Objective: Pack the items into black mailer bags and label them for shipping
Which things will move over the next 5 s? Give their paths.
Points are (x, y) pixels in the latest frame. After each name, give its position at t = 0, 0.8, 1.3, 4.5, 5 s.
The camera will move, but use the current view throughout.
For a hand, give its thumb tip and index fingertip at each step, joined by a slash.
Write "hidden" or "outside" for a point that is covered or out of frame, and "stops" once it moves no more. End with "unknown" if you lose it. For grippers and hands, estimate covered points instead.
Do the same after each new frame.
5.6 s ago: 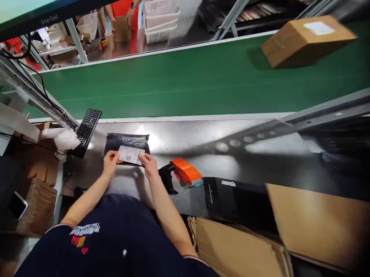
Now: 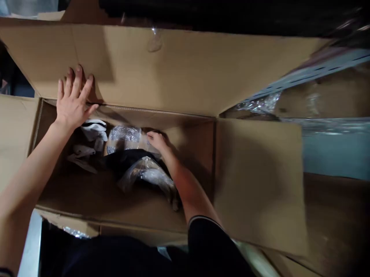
large cardboard box with flaps: (136, 150) (133, 158) (139, 162) (116, 163) (125, 150)
bubble-wrapped rounded item: (128, 142) (127, 143) (135, 135) hidden hidden
black fabric cover: (124, 162) (124, 162) (124, 162) (124, 162) (127, 151)
left hand: (101, 105)/(94, 75) (104, 103)/(96, 78) (86, 91)/(87, 84) unknown
right hand: (145, 134)/(145, 133) (140, 150)/(146, 154) (162, 153)/(174, 158) (170, 170)/(166, 161) (212, 109)/(242, 76)

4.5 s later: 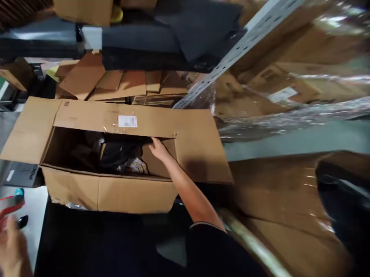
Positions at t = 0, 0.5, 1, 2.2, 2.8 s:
large cardboard box with flaps: (113, 154) (114, 141) (116, 148) (125, 151) (125, 151)
black fabric cover: (120, 152) (124, 148) (109, 143) (138, 136) (107, 234)
right hand: (151, 145)/(148, 140) (168, 105)/(175, 86) (164, 108)/(172, 92) (152, 117)/(155, 121) (127, 253)/(145, 268)

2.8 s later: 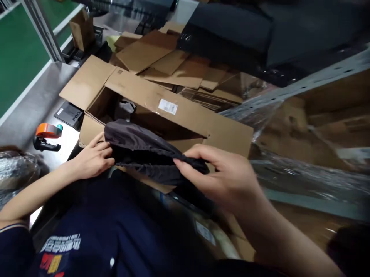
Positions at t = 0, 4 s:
bubble-wrapped rounded item: (16, 175) outside
black fabric cover: (149, 154) (107, 132)
left hand: (112, 163)/(109, 164) outside
right hand: (175, 155)/(185, 166) (91, 121)/(99, 110)

